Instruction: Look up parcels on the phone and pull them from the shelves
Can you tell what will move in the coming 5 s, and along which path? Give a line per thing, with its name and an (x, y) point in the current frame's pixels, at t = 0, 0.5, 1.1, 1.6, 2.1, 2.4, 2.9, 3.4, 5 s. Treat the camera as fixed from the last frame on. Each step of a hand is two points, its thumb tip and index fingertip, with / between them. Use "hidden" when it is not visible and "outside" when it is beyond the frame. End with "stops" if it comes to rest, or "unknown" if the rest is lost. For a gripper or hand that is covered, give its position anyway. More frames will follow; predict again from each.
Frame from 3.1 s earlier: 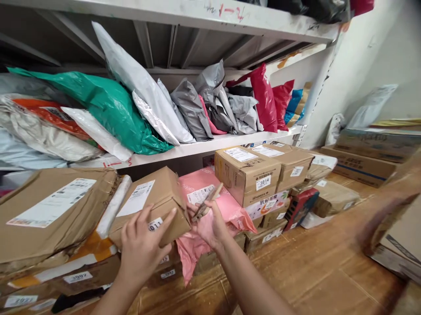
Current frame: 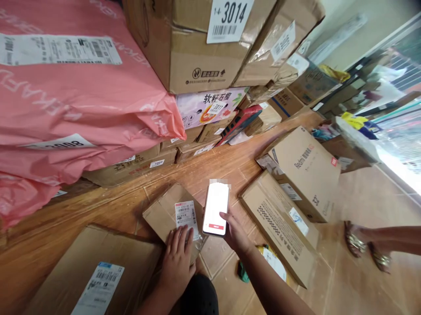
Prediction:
smartphone: (216, 208) (212, 216) (208, 216) (207, 217) (206, 217) (206, 217) (206, 217) (205, 217) (183, 257)
left hand: (189, 255)/(193, 230) (179, 259)/(183, 229) (191, 256)/(186, 230) (190, 256)/(187, 230) (189, 256)/(187, 231) (190, 257)/(187, 231) (194, 249)/(188, 222) (189, 253)/(189, 231) (177, 230)/(181, 230)
right hand: (219, 214)/(217, 199) (221, 212)/(210, 209) (219, 211)/(204, 208) (217, 212)/(206, 204) (217, 212)/(206, 206) (217, 212)/(205, 206) (211, 218)/(206, 207) (205, 237)/(206, 208) (199, 241)/(180, 239)

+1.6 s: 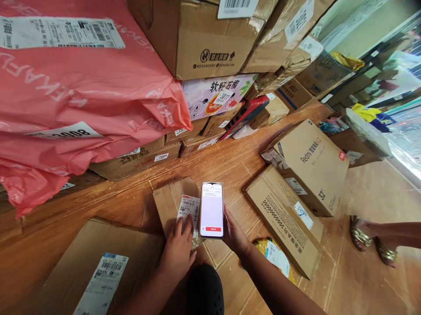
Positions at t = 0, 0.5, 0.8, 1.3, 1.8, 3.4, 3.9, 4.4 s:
smartphone: (212, 210) (212, 209) (212, 210) (211, 210) (210, 209) (190, 247) (191, 248) (193, 250)
left hand: (195, 247)/(192, 223) (195, 247)/(192, 223) (195, 248)/(192, 223) (199, 241)/(193, 214) (195, 244)/(194, 223) (183, 221)/(187, 222) unknown
right hand: (223, 205)/(211, 198) (223, 205)/(210, 199) (222, 205)/(210, 199) (217, 210)/(211, 200) (211, 228)/(211, 201) (205, 232)/(185, 230) stops

